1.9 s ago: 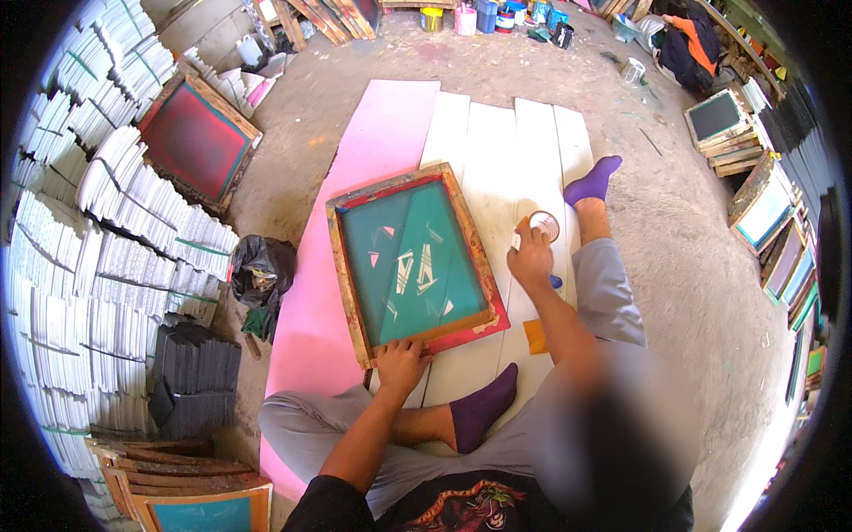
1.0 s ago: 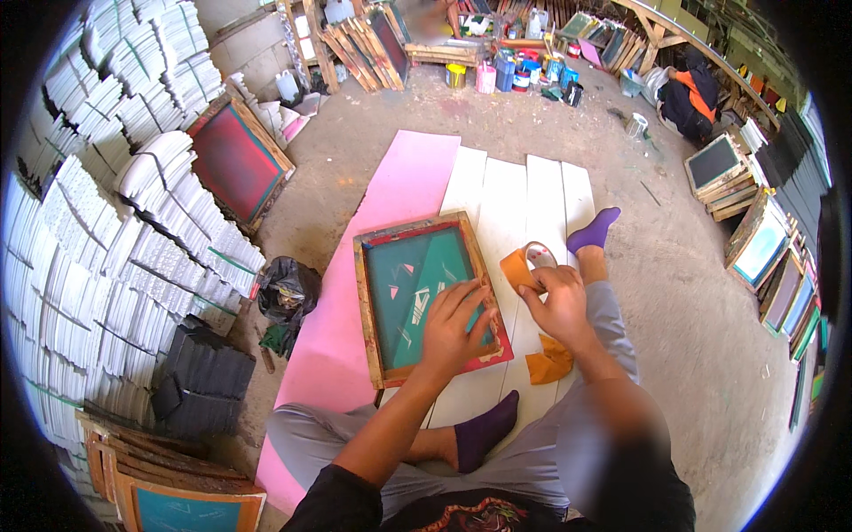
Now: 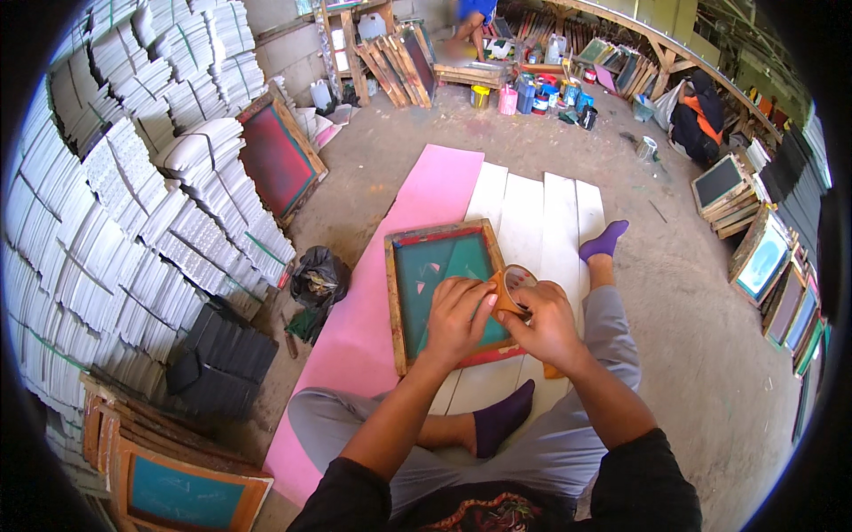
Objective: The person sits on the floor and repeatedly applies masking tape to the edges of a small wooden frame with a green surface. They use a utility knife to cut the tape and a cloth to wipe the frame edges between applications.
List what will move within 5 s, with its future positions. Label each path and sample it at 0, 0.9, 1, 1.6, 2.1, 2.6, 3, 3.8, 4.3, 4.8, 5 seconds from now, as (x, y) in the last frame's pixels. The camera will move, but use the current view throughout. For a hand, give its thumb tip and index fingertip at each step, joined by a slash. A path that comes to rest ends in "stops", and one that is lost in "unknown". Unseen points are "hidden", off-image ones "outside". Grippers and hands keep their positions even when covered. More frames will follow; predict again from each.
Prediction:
brown tape roll: (515, 286) (489, 335) (487, 334) (506, 364) (556, 355) (553, 336) (554, 338) stops
left hand: (493, 296)/(490, 285) (477, 321)/(475, 320) (473, 323)/(471, 322) (458, 364)/(456, 371) (396, 378)/(396, 384) (405, 374)/(400, 377) (410, 372)/(402, 378) stops
right hand: (506, 314)/(517, 311) (490, 342)/(495, 338) (490, 347)/(494, 338) (511, 382)/(498, 353) (555, 372)/(551, 349) (543, 341)/(549, 334) (545, 342)/(552, 336) (545, 342)/(552, 335) (544, 342)/(551, 335) (538, 345)/(545, 331) (525, 358)/(532, 328)

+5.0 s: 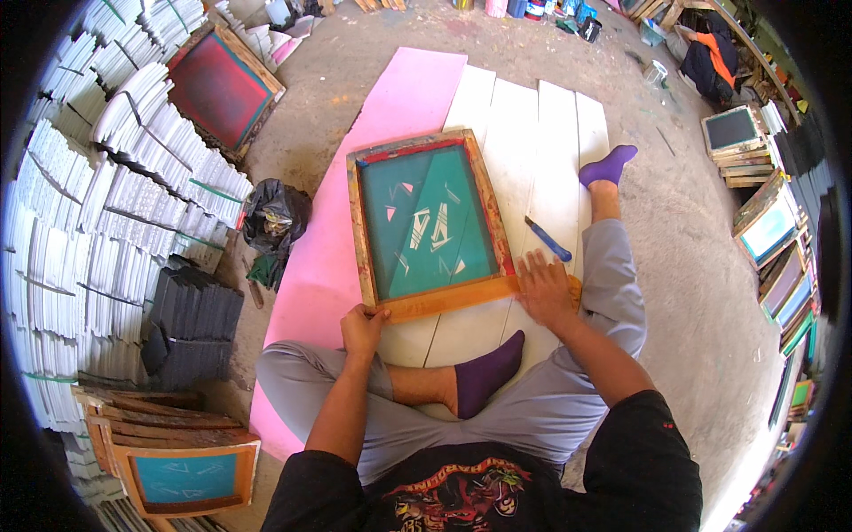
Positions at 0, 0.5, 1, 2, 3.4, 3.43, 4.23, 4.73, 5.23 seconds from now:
blue utility knife: (549, 239) (538, 230) (547, 219) (516, 291) (527, 298) (527, 298) (520, 314) (544, 266) (567, 259)
right hand: (515, 296)/(523, 262) (529, 251)/(539, 237) (548, 227)/(553, 222) (520, 303)/(522, 285) (518, 311)/(522, 288) (517, 311)/(521, 288) (524, 325)/(527, 309) (533, 275)/(546, 265) (555, 278)/(566, 271)

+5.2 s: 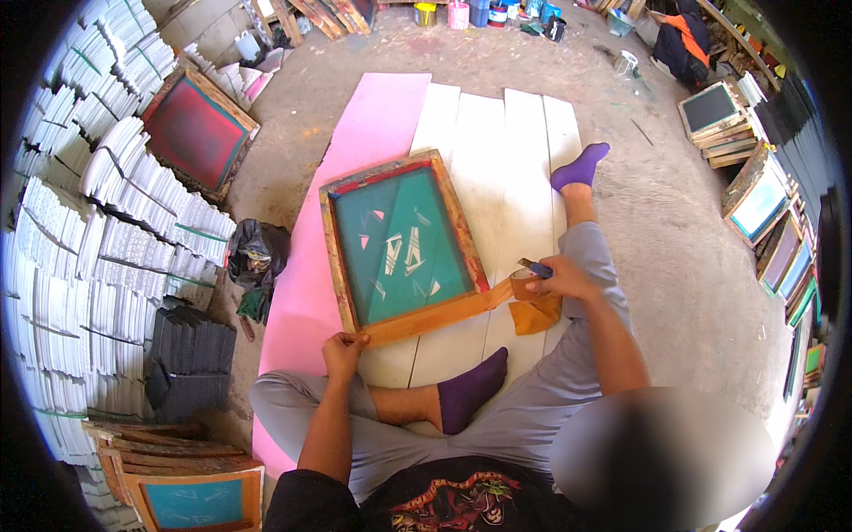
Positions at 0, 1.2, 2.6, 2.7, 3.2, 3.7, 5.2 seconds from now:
brown tape roll: (526, 283) (521, 212) stops
blue utility knife: (538, 269) (516, 252) stops
strip of brown tape: (426, 319) (416, 324) (411, 305) (415, 305) stops
left hand: (365, 338)/(355, 344) (361, 337)/(352, 342) (348, 316)/(347, 319) (350, 317)/(348, 320) (356, 321)/(352, 324) (355, 328)/(350, 330) (358, 330)/(353, 328)
right hand: (529, 289)/(541, 280) (472, 293)/(472, 275) (482, 280)/(483, 278) (482, 281)/(482, 278) (485, 287)/(485, 283) (485, 291)/(487, 287) (480, 287)/(481, 283)

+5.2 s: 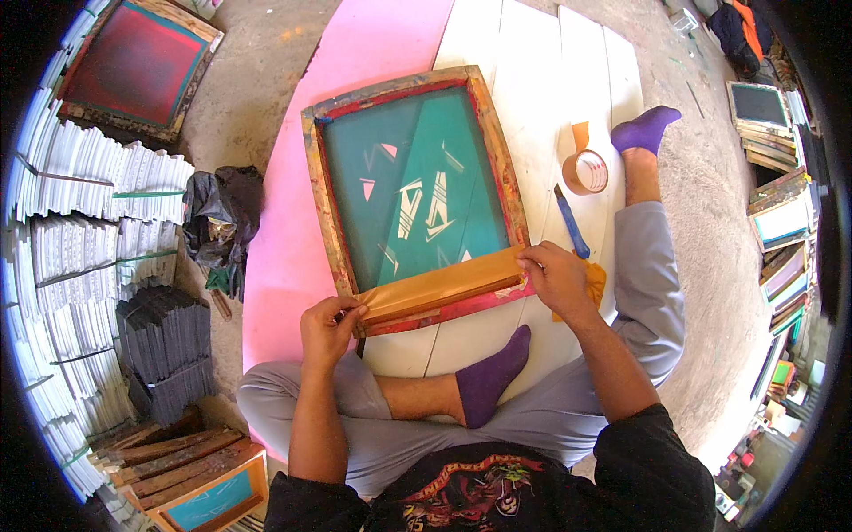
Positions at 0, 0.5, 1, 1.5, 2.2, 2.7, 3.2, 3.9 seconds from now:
strip of brown tape: (442, 285) (444, 284) (436, 290) (436, 295) (439, 300) stops
left hand: (361, 309)/(355, 305) (362, 314)/(360, 307) (358, 314)/(356, 307) (356, 322)/(359, 314) (361, 326)/(364, 319) stops
right hand: (521, 261)/(521, 254) (524, 260)/(522, 254) (517, 266)/(516, 261) (513, 273)/(515, 269) (518, 278)/(514, 274) (517, 281)/(516, 278) (517, 282)/(518, 280) (520, 284)/(521, 284)

